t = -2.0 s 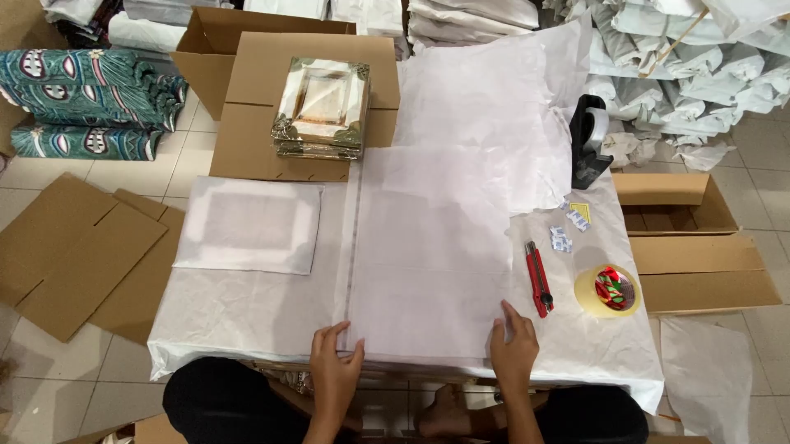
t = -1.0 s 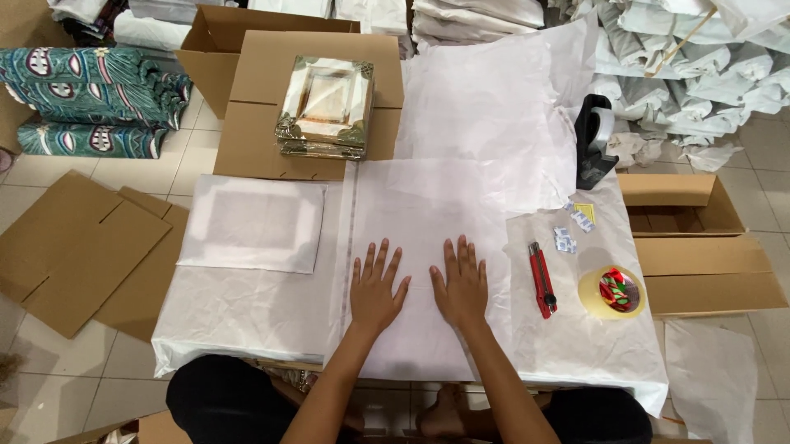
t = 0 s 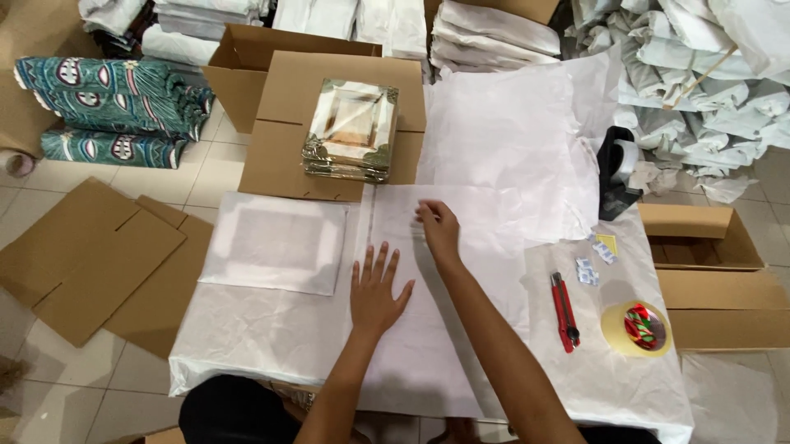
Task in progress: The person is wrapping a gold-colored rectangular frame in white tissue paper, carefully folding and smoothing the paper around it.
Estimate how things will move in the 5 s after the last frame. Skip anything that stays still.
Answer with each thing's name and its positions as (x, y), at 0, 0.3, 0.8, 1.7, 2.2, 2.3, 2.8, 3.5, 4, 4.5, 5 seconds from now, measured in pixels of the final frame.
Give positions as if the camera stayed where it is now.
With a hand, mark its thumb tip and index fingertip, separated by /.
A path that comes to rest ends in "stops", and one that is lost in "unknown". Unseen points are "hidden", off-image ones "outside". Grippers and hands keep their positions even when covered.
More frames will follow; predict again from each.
gold rectangular picture frame: (352, 121) (351, 121) (351, 121) (395, 159) (461, 262) (467, 260) (430, 283) (447, 275) (448, 277) (447, 275) (441, 276)
left hand: (414, 279)/(398, 251) (412, 280)/(397, 251) (411, 279)/(395, 250) (408, 274)/(392, 250) (369, 263)/(381, 256) (380, 262)/(392, 257) (374, 263)/(379, 261) (406, 255)/(395, 240) (394, 261)/(388, 249) (403, 294)/(380, 269) (416, 304)/(378, 268)
right hand: (420, 205)/(419, 201) (386, 155)/(391, 165) (376, 151)/(393, 160) (418, 209)/(423, 201) (480, 326)/(495, 304) (482, 326)/(494, 299) (498, 320)/(492, 303) (498, 295)/(509, 278) stops

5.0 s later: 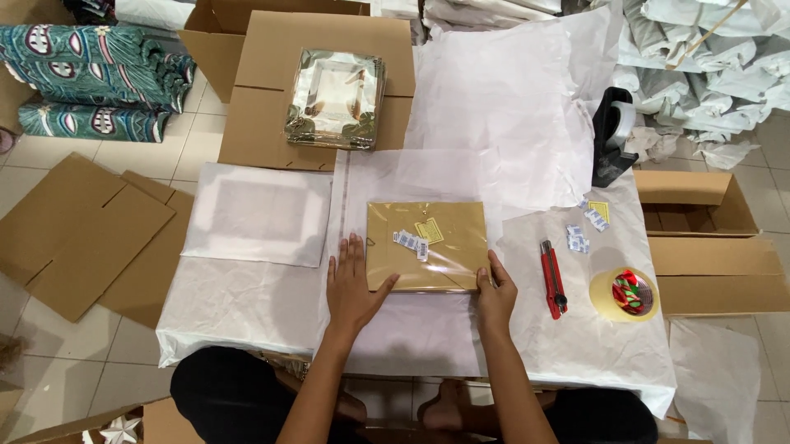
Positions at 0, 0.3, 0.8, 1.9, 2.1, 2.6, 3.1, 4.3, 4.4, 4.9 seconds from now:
left hand: (399, 275)/(361, 240) (405, 277)/(366, 240) (398, 273)/(367, 241) (405, 294)/(372, 245) (408, 295)/(371, 244) (452, 266)/(454, 242) (451, 268)/(452, 243) (483, 254)/(472, 248) (481, 253)/(471, 248) (482, 222)/(478, 214)
right hand: (482, 269)/(492, 251) (484, 270)/(494, 252) (475, 272)/(484, 253) (450, 291)/(477, 260) (452, 290)/(479, 259) (458, 287)/(474, 261) (496, 292)/(516, 283) (478, 294)/(480, 279) (476, 294)/(481, 276) (460, 296)/(481, 276)

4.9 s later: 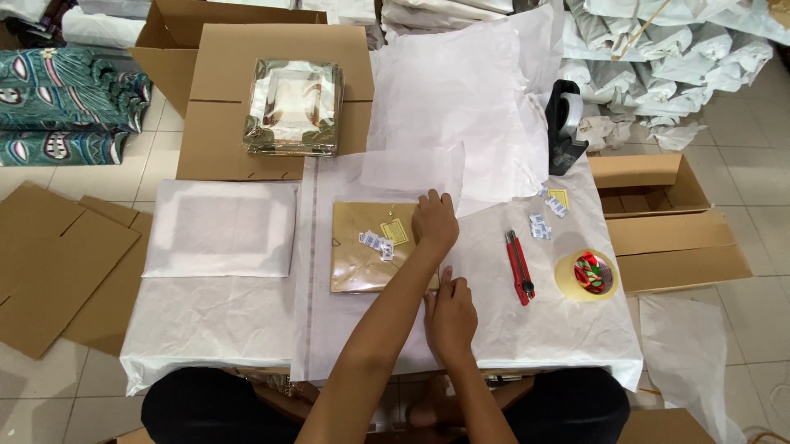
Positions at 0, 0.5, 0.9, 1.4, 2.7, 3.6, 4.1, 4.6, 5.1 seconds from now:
left hand: (448, 218)/(443, 210) (440, 199)/(436, 200) (444, 189)/(439, 186) (438, 168)/(437, 171) (434, 154)/(436, 149) (442, 242)/(447, 218) stops
right hand: (430, 291)/(449, 270) (425, 287)/(449, 272) (425, 287)/(451, 271) (427, 286)/(450, 267) (424, 288)/(451, 267) (426, 288)/(451, 269) (464, 325)/(459, 317) (458, 366)/(459, 356) (432, 342)/(445, 309)

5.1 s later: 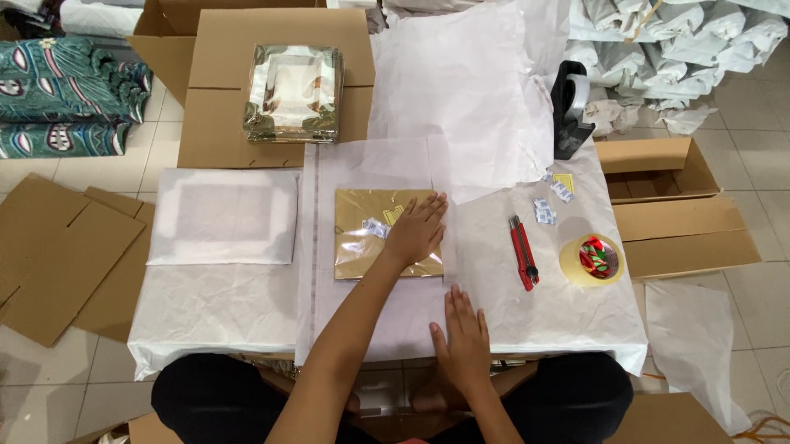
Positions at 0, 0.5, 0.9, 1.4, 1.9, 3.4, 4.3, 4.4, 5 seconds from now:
left hand: (443, 227)/(447, 204) (453, 236)/(446, 202) (452, 238)/(446, 201) (452, 237)/(446, 201) (445, 235)/(447, 207) (319, 258)/(304, 240) (325, 265)/(319, 269) (331, 254)/(320, 255) (348, 245)/(343, 219)
right hand: (434, 326)/(448, 293) (440, 355)/(447, 325) (444, 322)/(450, 293) (454, 354)/(451, 327) (460, 235)/(456, 218) (448, 237)/(441, 215) stops

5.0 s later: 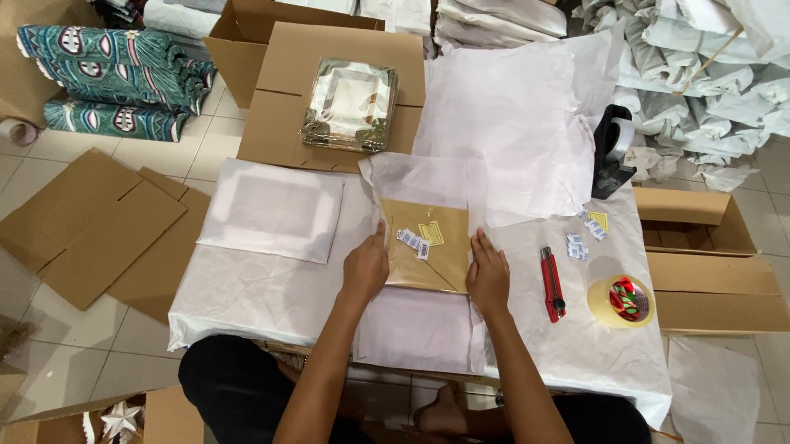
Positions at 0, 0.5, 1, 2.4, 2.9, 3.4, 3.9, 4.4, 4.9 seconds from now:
left hand: (382, 251)/(380, 226) (390, 219)/(379, 208) (370, 182)/(357, 179) (378, 154)/(377, 144) (352, 247)/(337, 245) (361, 262)/(356, 249) (377, 252)/(369, 224) (389, 233)/(379, 205) (392, 214)/(387, 192)

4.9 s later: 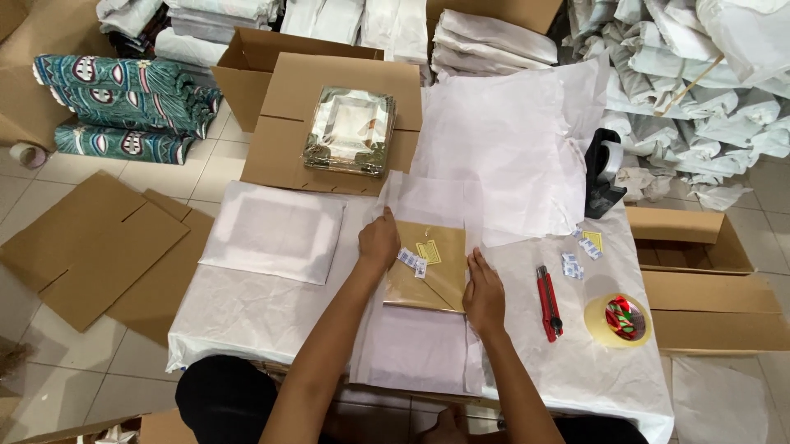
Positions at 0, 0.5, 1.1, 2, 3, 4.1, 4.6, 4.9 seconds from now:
left hand: (389, 232)/(384, 211) (381, 259)/(388, 257) (380, 285)/(381, 283) (358, 319)/(370, 315) (362, 319)/(370, 314) (362, 317)/(369, 315) (361, 309)/(369, 307) (363, 301)/(369, 299)
right hand: (475, 278)/(470, 256) (475, 276)/(468, 258) (473, 292)/(470, 284) (485, 328)/(470, 319) (480, 336)/(470, 326) (482, 336)/(469, 335) (487, 334)/(471, 328) (485, 329)/(475, 320)

